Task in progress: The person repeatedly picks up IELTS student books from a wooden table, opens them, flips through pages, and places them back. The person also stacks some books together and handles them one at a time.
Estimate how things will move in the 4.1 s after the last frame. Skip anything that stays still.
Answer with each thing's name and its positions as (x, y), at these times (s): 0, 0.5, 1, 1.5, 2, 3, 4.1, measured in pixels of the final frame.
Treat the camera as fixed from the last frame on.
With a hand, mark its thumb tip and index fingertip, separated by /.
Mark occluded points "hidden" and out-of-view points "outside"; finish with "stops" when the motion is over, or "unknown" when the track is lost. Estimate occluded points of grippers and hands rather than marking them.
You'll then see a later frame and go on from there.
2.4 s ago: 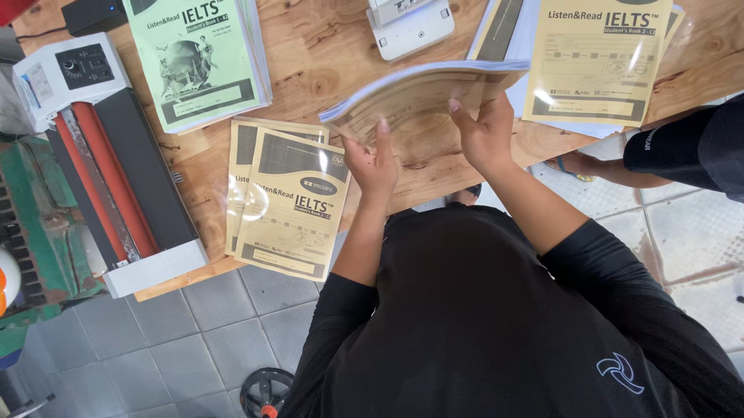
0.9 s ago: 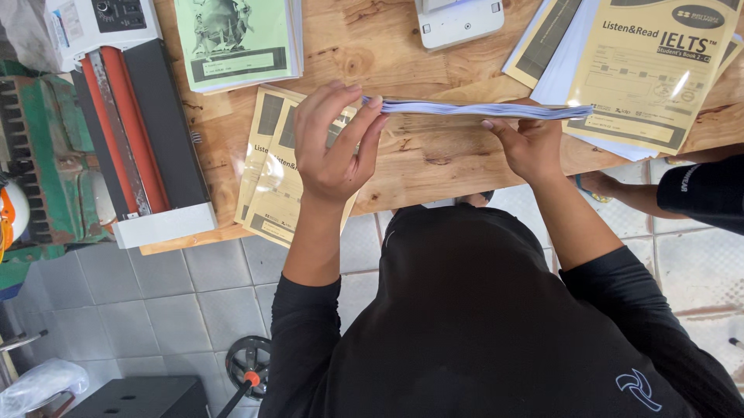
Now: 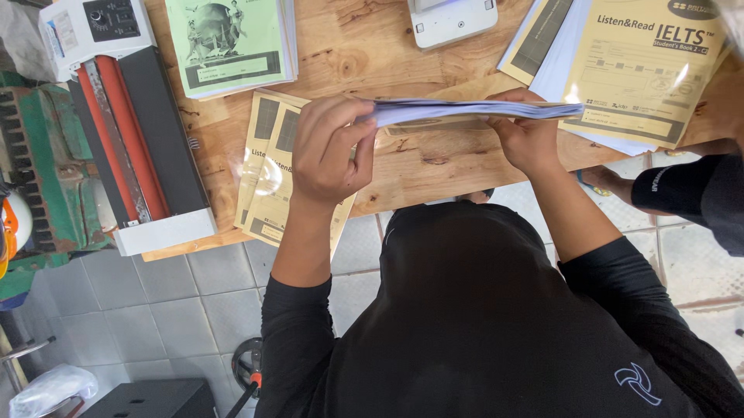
yellow IELTS booklet: (471, 113) (466, 113) (468, 113) (457, 106) (460, 111) (416, 84) (435, 142)
left hand: (374, 118)/(366, 124) (379, 135)/(363, 133) (381, 123)/(359, 114) (382, 105)/(376, 80) (376, 117)/(377, 100) (286, 106)/(285, 92) (389, 156)/(361, 132)
right hand: (484, 112)/(491, 107) (488, 113)/(489, 105) (490, 116)/(494, 105) (482, 113)/(489, 96) (473, 114)/(478, 105) (611, 93)/(565, 38) (500, 148)/(508, 131)

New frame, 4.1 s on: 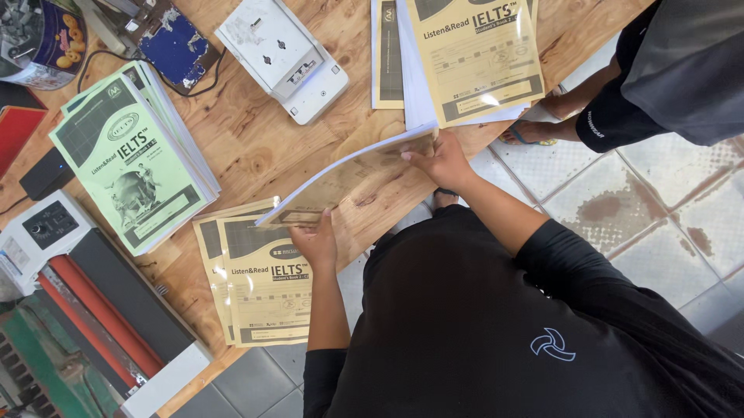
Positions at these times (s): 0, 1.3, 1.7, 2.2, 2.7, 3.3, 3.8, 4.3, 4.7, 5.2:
yellow IELTS booklet: (355, 176) (369, 182) (370, 178) (406, 197) (462, 277) (482, 352) (453, 344) (453, 341) (453, 344) (460, 344)
left hand: (326, 206)/(294, 199) (341, 209)/(332, 207) (340, 205)/(335, 204) (352, 230)/(344, 221) (403, 290)/(397, 275) (419, 346)/(417, 329) (399, 346)/(397, 329) stops
right hand: (406, 154)/(404, 139) (414, 153)/(412, 139) (415, 152)/(416, 138) (452, 211)/(456, 202) (502, 305)/(507, 297) (504, 382)/(510, 377) (483, 374)/(493, 368) stops

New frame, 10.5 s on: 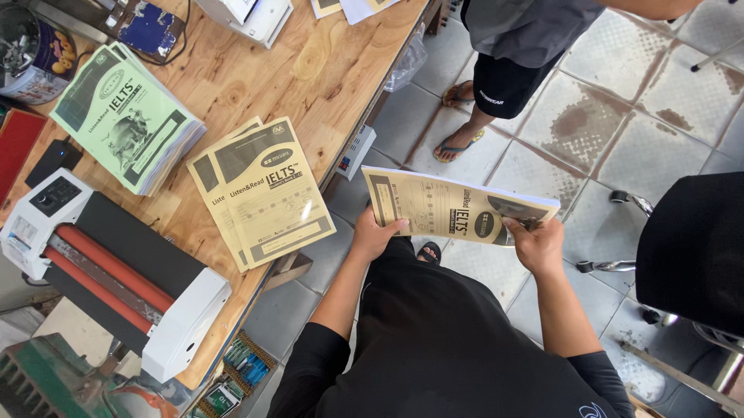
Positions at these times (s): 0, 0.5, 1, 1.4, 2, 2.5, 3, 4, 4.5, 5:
yellow IELTS booklet: (457, 209) (451, 211) (448, 256) (406, 269) (424, 272) (444, 202) (398, 132) (356, 78) (360, 93) (343, 88)
left hand: (405, 220)/(397, 205) (402, 231)/(390, 199) (410, 238)/(411, 221) (371, 247)/(380, 228) (387, 247)/(392, 236) (384, 205)/(384, 194) (350, 159)/(337, 151) (320, 122)/(305, 121) (324, 140)/(309, 142) (323, 137)/(300, 136)
right hand: (506, 220)/(508, 210) (497, 228)/(502, 219) (476, 301)/(489, 295) (417, 322)/(437, 322) (443, 319)/(454, 318) (483, 241)/(490, 233) (453, 141)/(454, 129) (388, 56)/(387, 41) (384, 49)/(381, 18) (378, 40)/(370, 11)

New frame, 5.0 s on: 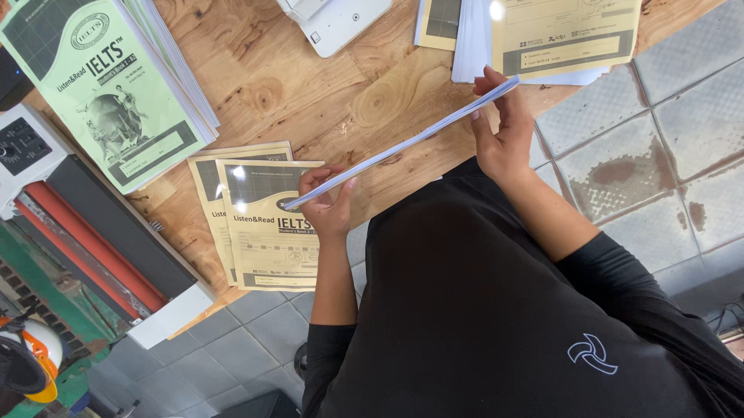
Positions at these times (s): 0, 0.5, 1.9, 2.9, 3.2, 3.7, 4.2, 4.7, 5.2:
yellow IELTS booklet: (401, 146) (402, 145) (399, 136) (400, 138) (401, 137) (402, 135) (423, 113) (423, 110) (375, 74)
left hand: (354, 180)/(327, 172) (355, 180)/(334, 175) (347, 173)/(327, 165) (344, 171)/(328, 169) (344, 172)/(329, 170) (344, 172)/(330, 167) (348, 158)/(337, 153) (346, 158)/(338, 153) (334, 137)/(324, 128)
right hand: (475, 110)/(489, 69) (478, 109)/(495, 69) (476, 94)/(486, 61) (476, 94)/(495, 57) (475, 95)/(493, 59) (476, 97)/(490, 62) (484, 77)/(497, 51) (484, 75)/(483, 71) (479, 44)/(464, 23)

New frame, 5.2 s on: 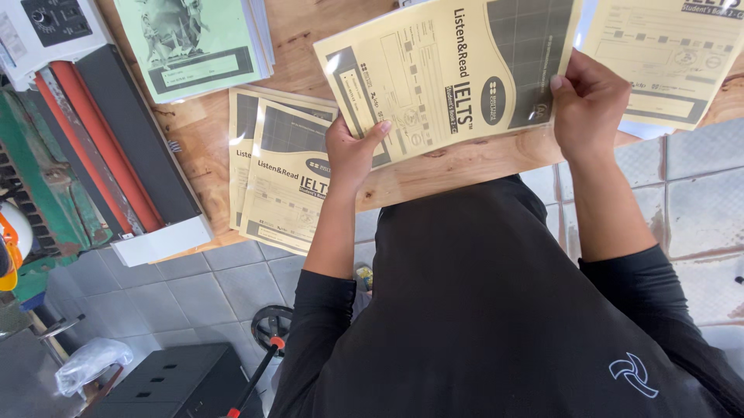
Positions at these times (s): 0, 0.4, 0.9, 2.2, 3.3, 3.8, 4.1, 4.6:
yellow IELTS booklet: (448, 75) (461, 72) (464, 73) (456, 85) (454, 73) (450, 60) (447, 45) (467, 62)
left hand: (385, 123)/(377, 111) (401, 118)/(393, 106) (405, 119)/(395, 106) (400, 113)/(393, 101) (396, 105)/(389, 93) (394, 92)/(387, 80) (389, 83)/(382, 72) (404, 102)/(396, 93)
right hand: (558, 80)/(552, 55) (564, 61)/(567, 26) (569, 66)/outside (565, 63)/(571, 50) (562, 52)/(572, 42) (560, 34)/outside (558, 26)/outside (575, 44)/(580, 5)

